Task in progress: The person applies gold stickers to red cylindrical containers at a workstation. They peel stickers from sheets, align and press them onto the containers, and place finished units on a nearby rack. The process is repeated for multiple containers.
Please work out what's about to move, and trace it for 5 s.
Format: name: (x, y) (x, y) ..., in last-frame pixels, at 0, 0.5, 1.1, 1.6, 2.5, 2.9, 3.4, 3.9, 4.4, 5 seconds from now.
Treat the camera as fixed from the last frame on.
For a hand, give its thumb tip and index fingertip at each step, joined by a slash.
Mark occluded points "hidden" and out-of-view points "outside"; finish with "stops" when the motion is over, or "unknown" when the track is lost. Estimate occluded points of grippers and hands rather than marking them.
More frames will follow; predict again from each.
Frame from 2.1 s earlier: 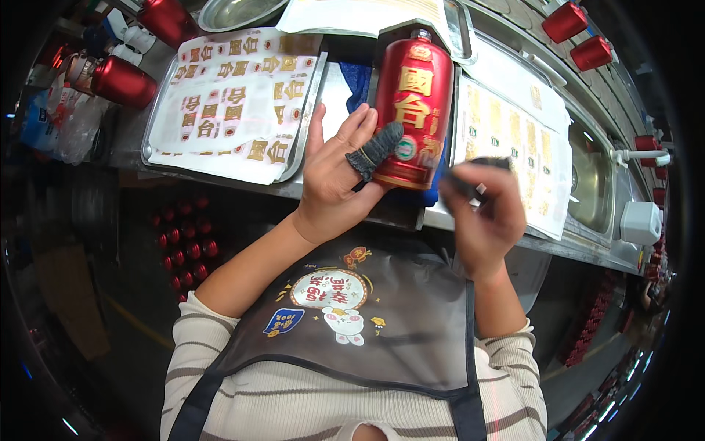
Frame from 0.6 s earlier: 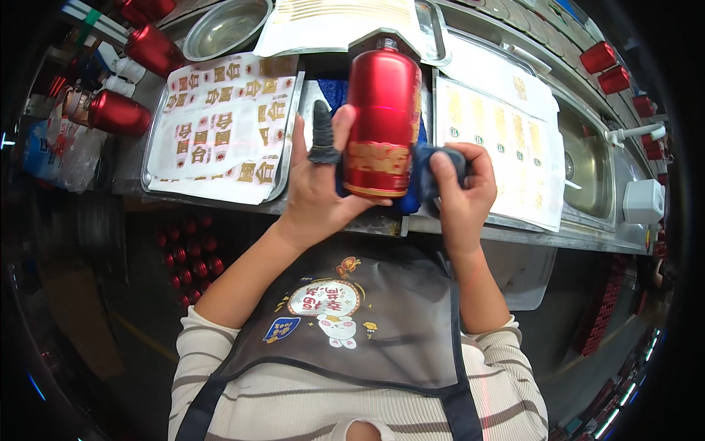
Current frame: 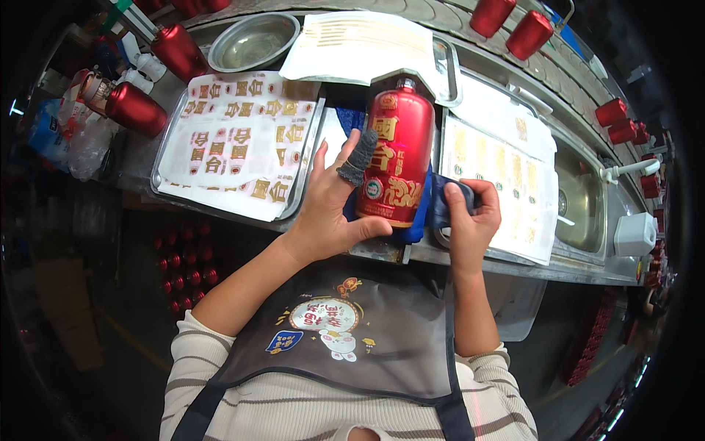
red bottle with gold lettering: (394, 154) (393, 153) (408, 153) (222, 311) (212, 302) (212, 305) (199, 314) hidden hidden hidden
red bottle: (137, 110) (137, 110) (137, 110) (137, 110) (137, 110) (137, 110) (137, 110) (137, 110) (104, 134) (124, 150)
dark blue scraper: (447, 201) (426, 198) (456, 254) hidden hidden hidden hidden (520, 269) (516, 242) (468, 237)
left hand: (394, 233)/(374, 147) (341, 63)/(353, 76) (414, 60)/(405, 71) (184, 231)/(190, 211) (216, 302)/(214, 302) (218, 304)/(214, 305) (208, 287)/(204, 290) (182, 121)/(155, 96) (87, 115)/(60, 140) (80, 112)/(92, 90)
right hand: (449, 182)/(458, 180) (432, 176)/(443, 174) (432, 215)/(455, 168) (320, 300)/(296, 214) (365, 180)/(347, 127) (342, 194)/(333, 141) (410, 186)/(410, 135) (516, 219)/(522, 181) (505, 192)/(503, 157) (368, 216)/(373, 139)

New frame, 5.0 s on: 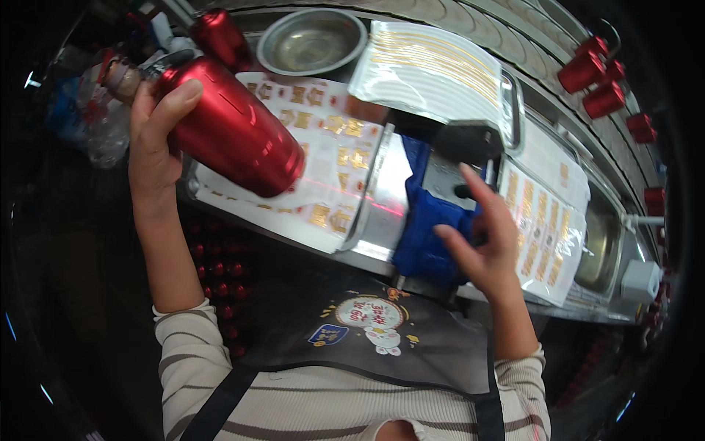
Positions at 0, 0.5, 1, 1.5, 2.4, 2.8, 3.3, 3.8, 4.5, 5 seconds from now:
red bottle: (231, 127) (465, 190) (466, 178) (466, 178) (466, 178) (466, 178) (466, 178) (466, 178) (466, 178) (468, 187)
dark blue scraper: (509, 261) (476, 251) (499, 271) (499, 267) (557, 141) (563, 269) hidden hidden (474, 292) (472, 290)
thin gold strip sticker: hidden hidden hidden hidden (526, 82) (537, 200) (452, 244) (450, 247) (458, 243) (452, 238)
left hand: (202, 80)/(206, 59) (493, 167)/(463, 144) (420, 85)/(412, 80) (407, 51)/(380, 30) (549, 68)/(553, 57) (526, 179)/(534, 149) (431, 238)/(435, 213) (433, 237)/(438, 209) (437, 233)/(445, 200) (457, 244)/(444, 191)
right hand: (448, 232)/(468, 177) (444, 250)/(490, 198) (487, 240)/(513, 195) (502, 225)/(520, 200) (553, 105)/(553, 72) (546, 219)/(546, 226) (468, 257)/(472, 259) (467, 256)/(471, 260) (471, 251)/(477, 255) (462, 246)/(476, 250)

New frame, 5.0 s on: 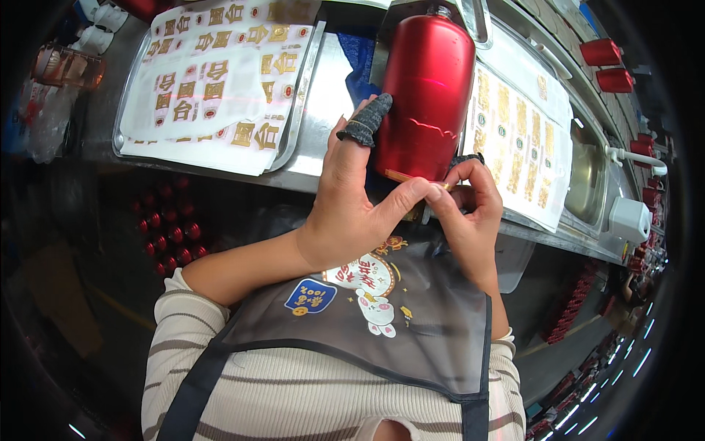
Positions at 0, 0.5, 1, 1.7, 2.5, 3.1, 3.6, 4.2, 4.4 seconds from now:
dark blue scraper: (451, 249) (447, 246) (444, 242) (440, 244) (449, 242) (461, 254) (463, 246) (462, 250) (469, 251)
thin gold strip sticker: (410, 179) (409, 179) (415, 178) (404, 172) (396, 172) (408, 178) (402, 175) (406, 179) (412, 180)
left hand: (419, 187)/(386, 111) (392, 165)/(380, 109) (398, 167)/(383, 109) (365, 206)/(362, 178) (380, 193)/(415, 171) (364, 196)/(381, 154) (385, 192)/(397, 179) (363, 201)/(369, 161) (363, 199)/(376, 168)
right hand: (426, 188)/(447, 190) (426, 183)/(451, 191) (427, 180)/(452, 190) (425, 179)/(448, 188) (440, 181)/(441, 183) (440, 191)/(446, 194) (446, 185)/(446, 188) (443, 191)/(444, 193) (451, 197)/(452, 199)

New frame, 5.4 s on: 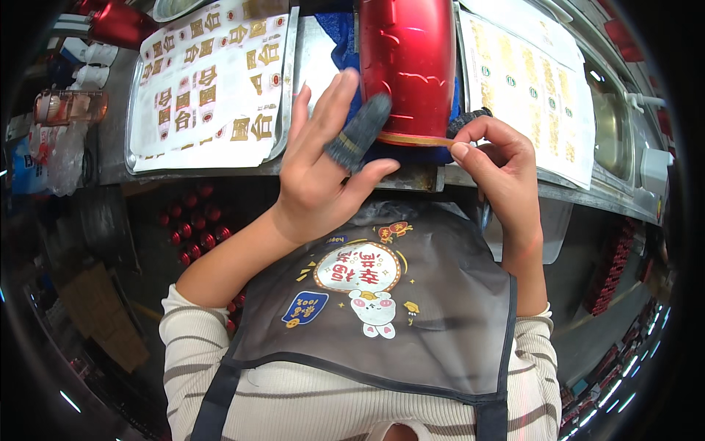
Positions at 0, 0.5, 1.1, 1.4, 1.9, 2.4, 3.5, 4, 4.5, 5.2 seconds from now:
red bottle: (408, 61) (406, 59) (405, 63) (401, 60) (404, 55) (406, 44) (400, 50) (403, 58) stops
dark blue scraper: (484, 212) (485, 210) (483, 217) (488, 229) (485, 216) (478, 210) (471, 212) (480, 228) (472, 214) hidden
thin gold strip sticker: (414, 140) (404, 138) (413, 142) (418, 142) (420, 139) (443, 140) (422, 139) (419, 143) (399, 137) (407, 141)
left hand: (384, 166)/(382, 114) (387, 158)/(400, 142) (375, 174)/(363, 133) (371, 172)/(366, 139) (369, 161)/(389, 135) (416, 145)/(427, 112) (413, 141)/(417, 95) (370, 168)/(376, 137) (380, 157)/(410, 138) (363, 172)/(359, 133)
right hand: (455, 149)/(457, 151) (458, 146)/(460, 147) (459, 144)/(460, 146) (469, 148)/(472, 153) (463, 140)/(464, 144) (455, 142)/(455, 142) (446, 145)/(448, 145) (460, 152)/(464, 154) (451, 142)/(454, 146) (408, 150)/(452, 123)

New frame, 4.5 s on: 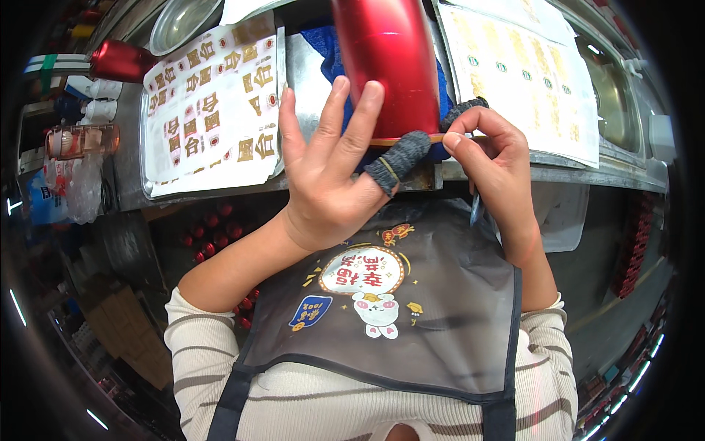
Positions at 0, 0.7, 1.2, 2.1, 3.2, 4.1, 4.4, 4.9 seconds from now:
red bottle: (388, 61) (387, 62) (386, 62) (378, 65) (358, 49) (389, 48) (394, 50) (382, 57)
dark blue scraper: (476, 209) hidden hidden (424, 210) hidden hidden (445, 168) (534, 60)
thin gold strip sticker: (394, 141) (403, 144) (399, 142) (387, 141) (382, 127) (417, 125) (404, 134) (390, 142)
left hand: (379, 162)/(405, 140) (367, 178)/(356, 141) (372, 174)/(377, 147) (361, 176)/(363, 152) (380, 153)/(383, 130) (382, 123)/(369, 53) (400, 131)/(398, 52) (394, 142)/(337, 48)
right hand: (447, 139)/(451, 143) (403, 153)/(446, 120) (406, 138)/(445, 113) (399, 138)/(432, 115) (434, 153)/(435, 127) (412, 167)/(382, 151) (443, 173)/(437, 153) (532, 27)/(525, 18)

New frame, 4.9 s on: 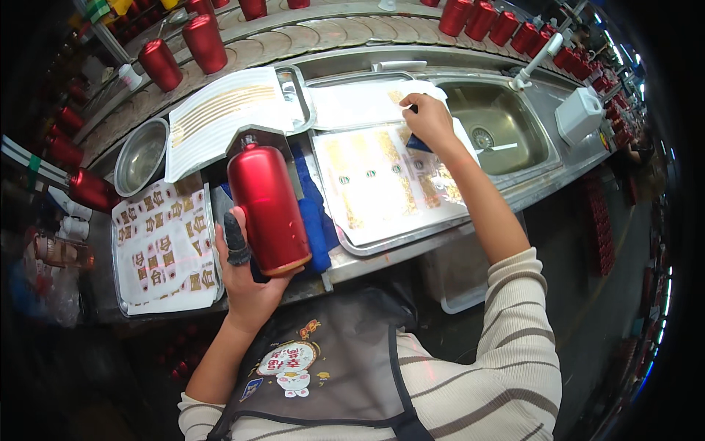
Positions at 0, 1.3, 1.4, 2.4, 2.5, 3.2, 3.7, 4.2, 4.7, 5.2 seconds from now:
dark blue scraper: (418, 142) (337, 211) (332, 208) (332, 247) (331, 247) (365, 192) (279, 141) (280, 265) (294, 207) (286, 182)
rectangular gold label sticker: (397, 98) (264, 205) (264, 204) (276, 198) (275, 199) (278, 195) (280, 193) (277, 195) (269, 196) (271, 195)
left hand: (296, 265)/(235, 210) (294, 276)/(240, 210) (280, 263)/(239, 204) (268, 217)/(255, 193) (268, 217)/(255, 193) (272, 217)/(258, 195) (275, 218)/(263, 202) (239, 216)/(246, 194) (269, 234)/(260, 204) (245, 206)/(238, 212)
right hand: (409, 113)/(403, 106) (276, 191)/(276, 174) (275, 188)/(273, 173) (280, 207)/(302, 159) (279, 207)/(301, 159) (347, 138)/(334, 148) (277, 150)/(271, 132) (275, 228)/(271, 233) (314, 221)/(297, 216) (276, 167)/(278, 149)

